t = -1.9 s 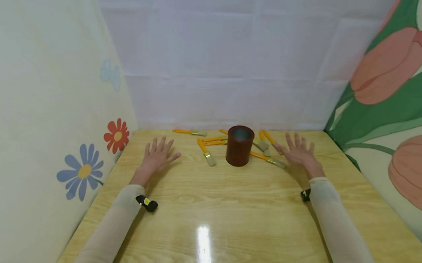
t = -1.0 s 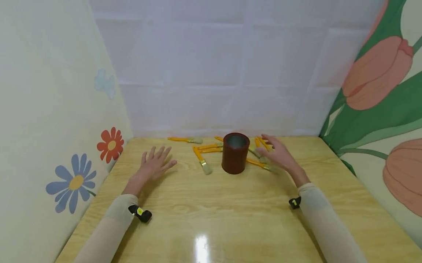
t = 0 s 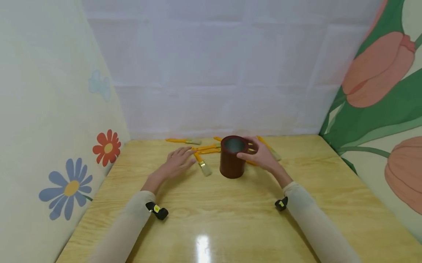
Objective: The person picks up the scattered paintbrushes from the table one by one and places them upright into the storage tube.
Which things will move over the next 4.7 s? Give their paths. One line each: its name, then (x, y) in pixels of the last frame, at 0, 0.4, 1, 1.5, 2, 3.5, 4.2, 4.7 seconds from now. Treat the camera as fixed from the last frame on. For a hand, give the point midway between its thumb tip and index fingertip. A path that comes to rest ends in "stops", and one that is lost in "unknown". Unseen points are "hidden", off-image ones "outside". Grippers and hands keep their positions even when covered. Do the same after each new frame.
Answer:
wide orange-handled paintbrush: (202, 163) (204, 165) (207, 162) (203, 149) (204, 136) (228, 137) (225, 140) (240, 150)
left hand: (188, 155) (198, 161) (198, 162) (195, 152) (197, 138) (220, 139) (218, 144) (219, 143)

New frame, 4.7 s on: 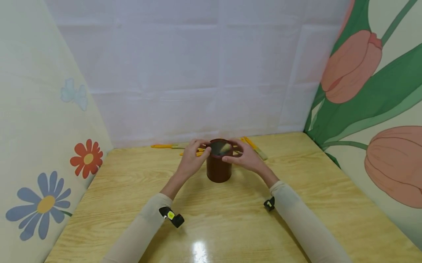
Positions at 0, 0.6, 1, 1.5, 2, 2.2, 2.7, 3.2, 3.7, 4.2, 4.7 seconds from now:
orange-handled paintbrush: hidden hidden hidden (250, 166) (248, 166) (248, 166) (250, 166) (249, 165) (251, 142) (247, 122) (232, 128)
right hand: (218, 149) (218, 149) (217, 149) (229, 150) (243, 162) (247, 165) (250, 169) (250, 166) (251, 141) (249, 117) (232, 121)

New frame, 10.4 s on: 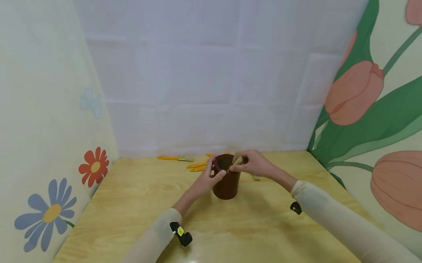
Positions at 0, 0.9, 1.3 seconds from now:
right hand: (224, 168) (228, 163) (233, 152)

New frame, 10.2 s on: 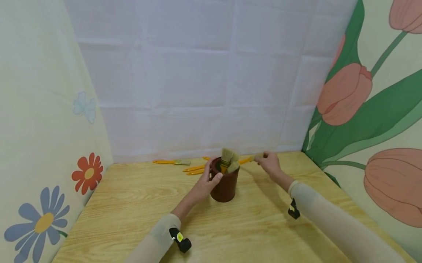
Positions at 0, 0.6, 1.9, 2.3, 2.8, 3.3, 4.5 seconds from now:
orange-handled paintbrush: (250, 159) (257, 145) (228, 160) (227, 163) (228, 164) stops
right hand: (251, 160) (254, 138) (224, 150) (222, 156) (223, 160) (223, 158) (224, 167)

